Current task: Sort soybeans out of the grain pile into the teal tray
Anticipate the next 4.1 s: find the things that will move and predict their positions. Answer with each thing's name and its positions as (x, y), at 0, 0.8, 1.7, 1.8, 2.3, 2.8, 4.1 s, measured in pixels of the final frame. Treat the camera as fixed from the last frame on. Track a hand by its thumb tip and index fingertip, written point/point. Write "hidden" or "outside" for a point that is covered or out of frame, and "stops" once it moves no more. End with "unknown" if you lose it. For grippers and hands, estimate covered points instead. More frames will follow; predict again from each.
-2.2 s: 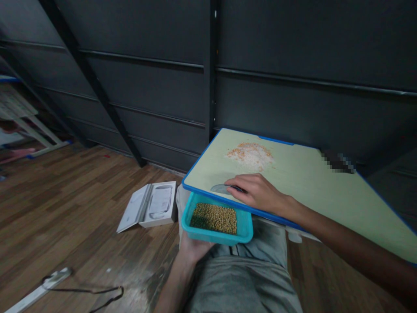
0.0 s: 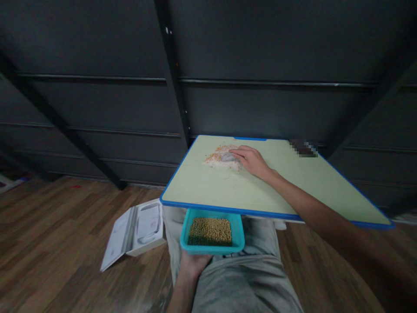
clear plastic protractor: (230, 157) (227, 163) (227, 165) (227, 166) (228, 167) (227, 169) (221, 182)
right hand: (234, 156)/(228, 153) (230, 159)/(224, 158) (230, 160)/(223, 160) (231, 160)/(224, 160) (232, 162)/(224, 162) (230, 164)/(224, 164) (222, 177)/(217, 177)

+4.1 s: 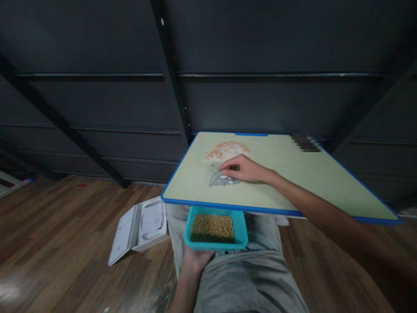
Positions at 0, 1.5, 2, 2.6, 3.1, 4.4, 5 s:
teal plastic tray: (216, 229) (211, 227) (209, 226) (221, 228) (223, 229) (227, 230) (222, 230)
clear plastic protractor: (222, 179) (214, 159) (218, 167) (242, 168) (241, 178) (216, 196) (228, 171)
left hand: (200, 228)/(205, 217) (195, 227)/(202, 213) (191, 225)/(201, 216) (203, 227)/(209, 213) (208, 226)/(213, 213) (210, 226)/(215, 216) (206, 231)/(210, 221)
right hand: (223, 174)/(218, 174) (214, 155)/(211, 156) (221, 162)/(217, 163) (246, 166)/(242, 165) (246, 177)/(240, 176) (218, 193)/(212, 192) (229, 167)/(226, 167)

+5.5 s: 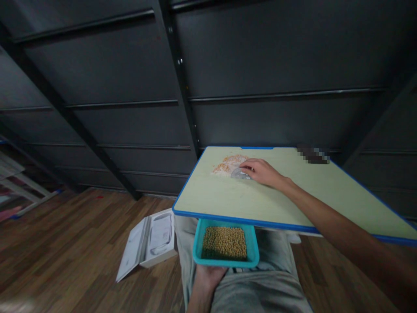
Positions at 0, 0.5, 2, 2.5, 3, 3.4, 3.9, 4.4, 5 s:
teal plastic tray: (226, 243) (225, 243) (228, 243) (236, 249) (230, 249) (209, 242) (192, 241) stops
clear plastic protractor: (240, 174) (238, 171) (264, 152) (247, 150) (233, 148) (214, 156) (207, 166) (199, 170) (189, 191)
left hand: (212, 241)/(216, 238) (212, 244)/(214, 239) (213, 244)/(217, 232) (214, 248)/(221, 237) (208, 250)/(215, 237) (190, 246)/(193, 239) (177, 245)/(178, 237) (178, 243)/(179, 237) (177, 240)/(182, 234)
right hand: (242, 169)/(237, 170) (240, 168)/(236, 168) (269, 150)/(269, 148) (257, 145)/(257, 145) (234, 146)/(233, 147) (215, 154)/(213, 154) (209, 165)/(207, 165) (200, 167)/(198, 168) (192, 193)/(187, 194)

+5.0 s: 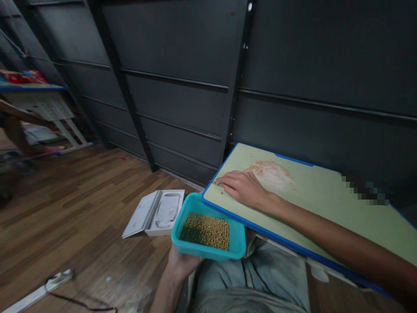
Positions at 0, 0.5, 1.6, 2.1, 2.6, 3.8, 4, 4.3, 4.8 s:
teal plastic tray: (209, 230) (211, 230) (211, 231) (209, 231) (217, 233) (217, 234) (217, 233) (213, 231) hidden
clear plastic protractor: (219, 183) (220, 191) (242, 154) (236, 167) (238, 174) (239, 186) (237, 189) (233, 193) (226, 206)
left hand: (194, 226)/(200, 222) (196, 225)/(206, 215) (193, 231)/(200, 220) (192, 228)/(199, 220) (199, 230)/(208, 222) (201, 229)/(211, 223) (200, 228)/(210, 222) (197, 227)/(207, 216) unknown
right hand: (222, 186)/(215, 184) (226, 193)/(217, 189) (247, 151)/(241, 150) (241, 166)/(235, 166) (244, 172)/(237, 172) (246, 186)/(237, 183) (243, 189)/(234, 186) (238, 192)/(230, 188) (230, 208)/(220, 204)

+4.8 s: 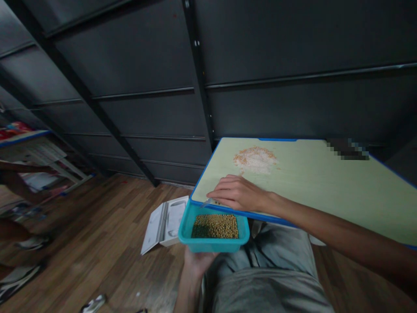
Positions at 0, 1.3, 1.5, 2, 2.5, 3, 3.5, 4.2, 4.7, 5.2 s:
teal plastic tray: hidden (240, 235) (240, 236) (231, 232) (227, 231) (226, 230) (225, 229) (217, 226) (214, 225) (212, 225)
clear plastic protractor: (211, 202) (234, 199) (233, 173) (242, 165) (239, 168) (234, 173) (229, 179) (223, 189) (219, 180) (204, 187)
right hand: (214, 203)/(206, 201) (233, 192)/(231, 194) (237, 169)/(233, 168) (244, 160)/(239, 158) (242, 163)/(236, 160) (236, 168)/(230, 166) (232, 174)/(224, 172) (226, 184)/(218, 182) (222, 176)/(215, 175) (203, 185)/(199, 186)

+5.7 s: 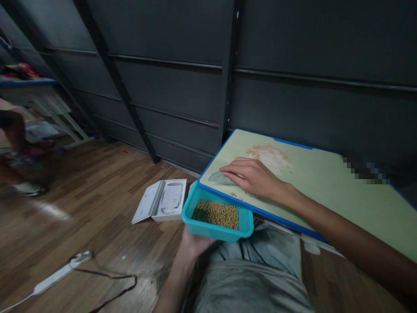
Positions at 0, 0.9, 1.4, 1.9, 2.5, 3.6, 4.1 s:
teal plastic tray: (218, 215) (224, 218) (228, 220) (230, 220) (231, 221) hidden (234, 226)
clear plastic protractor: (221, 178) (227, 187) (229, 190) (249, 181) (259, 194) (245, 184) (255, 164)
right hand: (225, 176)/(218, 175) (231, 184)/(225, 184) (233, 187)/(225, 186) (254, 177)/(245, 174) (266, 192)/(256, 189) (249, 179)/(243, 177) (260, 159)/(254, 159)

